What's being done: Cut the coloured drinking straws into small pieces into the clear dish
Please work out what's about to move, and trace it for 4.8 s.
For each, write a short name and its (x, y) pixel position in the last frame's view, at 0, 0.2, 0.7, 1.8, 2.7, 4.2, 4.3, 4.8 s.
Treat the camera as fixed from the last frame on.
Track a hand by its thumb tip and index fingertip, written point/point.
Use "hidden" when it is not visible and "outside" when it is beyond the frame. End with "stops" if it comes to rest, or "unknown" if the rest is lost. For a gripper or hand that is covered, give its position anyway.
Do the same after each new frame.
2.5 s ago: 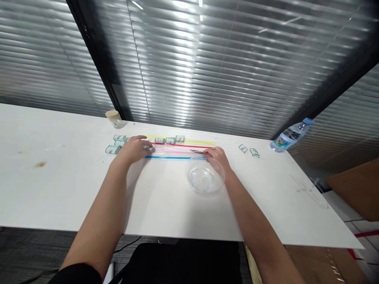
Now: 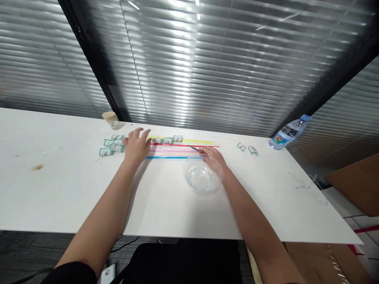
copper-handled scissors: (199, 150) (198, 150) (203, 140) (198, 142) stops
green-edged ribbon curl: (156, 140) (161, 140) hidden hidden (120, 145) hidden hidden hidden
green-edged ribbon curl: (168, 140) (168, 140) (170, 140) (161, 142) (127, 139) hidden hidden hidden
left hand: (150, 139)/(150, 131) (165, 147)/(170, 138) (169, 145)/(173, 137) (156, 145)/(163, 142) (170, 145)/(174, 138) (120, 136)/(108, 133) (104, 147)/(84, 147) (86, 171)/(86, 155)
right hand: (205, 156)/(198, 153) (206, 157)/(198, 153) (203, 145)/(200, 142) (201, 148)/(198, 141) stops

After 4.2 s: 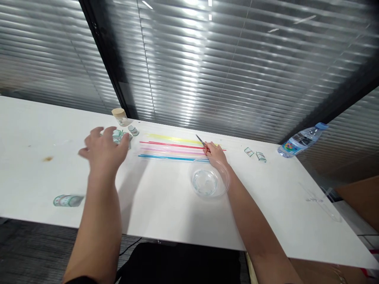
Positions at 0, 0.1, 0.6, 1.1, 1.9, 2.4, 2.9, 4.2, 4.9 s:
copper-handled scissors: (204, 144) (204, 144) (203, 146) (203, 145) (206, 144) (214, 141) (245, 145) (246, 142) (243, 142)
blue drinking straw: (176, 159) (176, 159) (176, 159) (176, 159) (176, 159) (181, 155) (188, 154) stops
left hand: (127, 133)/(116, 129) (111, 143)/(92, 142) (93, 165)/(93, 150) (136, 137)/(135, 131) (171, 154)/(174, 140) (167, 144)/(169, 133) (151, 135)/(148, 130) (153, 133)/(152, 128) (167, 152)/(170, 150)
right hand: (208, 149)/(204, 143) (207, 149)/(204, 144) (206, 149)/(202, 144) (207, 149)/(203, 145) (209, 149)/(206, 147) (213, 144)/(211, 142) (238, 142)/(236, 143) (238, 140)/(235, 142) (235, 141)/(233, 143)

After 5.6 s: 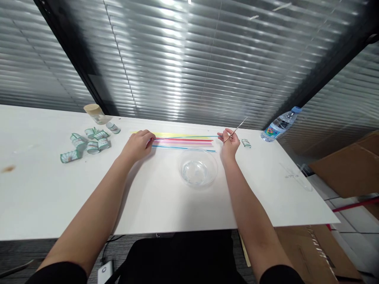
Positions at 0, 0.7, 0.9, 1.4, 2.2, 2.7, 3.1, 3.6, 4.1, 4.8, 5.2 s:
copper-handled scissors: (234, 132) (242, 136) (238, 143) (209, 154) (234, 163) (222, 168) (208, 174) (206, 173) stops
blue drinking straw: (181, 137) (180, 138) (179, 138) (157, 159) (153, 166) (154, 166) (156, 161) (157, 159) (154, 158) stops
clear plastic dish: (198, 169) (198, 169) (198, 169) (198, 169) (198, 169) (201, 154) stops
left hand: (151, 141)/(155, 140) (153, 140)/(159, 139) (154, 141)/(160, 137) (182, 163)/(186, 160) (185, 163)/(186, 164) (184, 158)/(186, 156) (182, 159)/(185, 157) (184, 163)/(187, 161) stops
right hand: (225, 130)/(225, 129) (226, 140)/(230, 137) (222, 147)/(226, 144) (200, 159)/(203, 153) (223, 164)/(224, 172) (213, 167)/(214, 179) (200, 178)/(206, 192) (197, 177)/(202, 189) (197, 176)/(199, 188) (198, 176)/(202, 192) (198, 174)/(203, 191)

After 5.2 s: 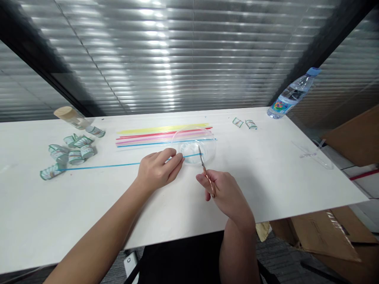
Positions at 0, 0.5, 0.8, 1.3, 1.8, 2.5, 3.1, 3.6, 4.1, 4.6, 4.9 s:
blue drinking straw: (136, 163) (136, 163) (135, 162) (134, 164) (136, 163) (138, 164) (140, 165) (144, 164) (145, 165) (142, 167) (140, 166)
left hand: (179, 159)/(180, 158) (179, 160)/(182, 159) (179, 161)/(183, 159) (178, 159)/(180, 158) (181, 162)/(184, 160) (181, 162)/(185, 159) (181, 162)/(187, 159) (183, 164)/(189, 161) (183, 164)/(190, 162) (180, 162)/(187, 159) (181, 161)/(188, 157)
right hand: (196, 174)/(205, 191) (194, 179)/(208, 192) (194, 178)/(205, 190) (198, 174)/(209, 190) (191, 181)/(209, 195) (192, 179)/(206, 192) (190, 182)/(209, 194) (189, 183)/(208, 195) (189, 184)/(208, 194) (194, 177)/(206, 191) (192, 179)/(208, 191)

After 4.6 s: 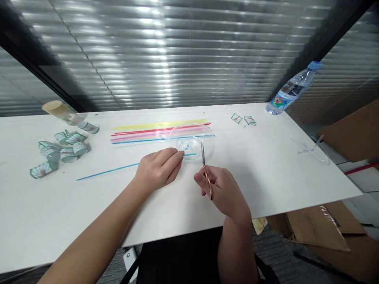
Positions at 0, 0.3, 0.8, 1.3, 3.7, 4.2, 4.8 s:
copper-handled scissors: (205, 169) (203, 171) (200, 171) (200, 171) hidden hidden (281, 120)
blue drinking straw: (137, 164) (134, 164) (134, 163) (133, 164) (115, 173) (112, 172) (110, 171)
left hand: (177, 159)/(184, 156) (178, 158)/(185, 154) (179, 161)/(188, 156) (178, 161)/(188, 157) (167, 155)/(173, 149) (167, 153)/(172, 148) (167, 153)/(171, 146)
right hand: (191, 174)/(203, 188) (189, 176)/(205, 188) (186, 180)/(204, 190) (185, 180)/(204, 190) unknown

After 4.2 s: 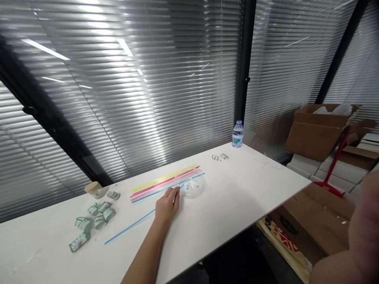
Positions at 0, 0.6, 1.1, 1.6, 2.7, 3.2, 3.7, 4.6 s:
copper-handled scissors: hidden (233, 152) (221, 155) (221, 152) (203, 185) (191, 200) stops
blue drinking straw: (146, 215) (146, 213) (152, 207) (147, 209) (145, 206) (149, 201) (154, 198) (154, 198)

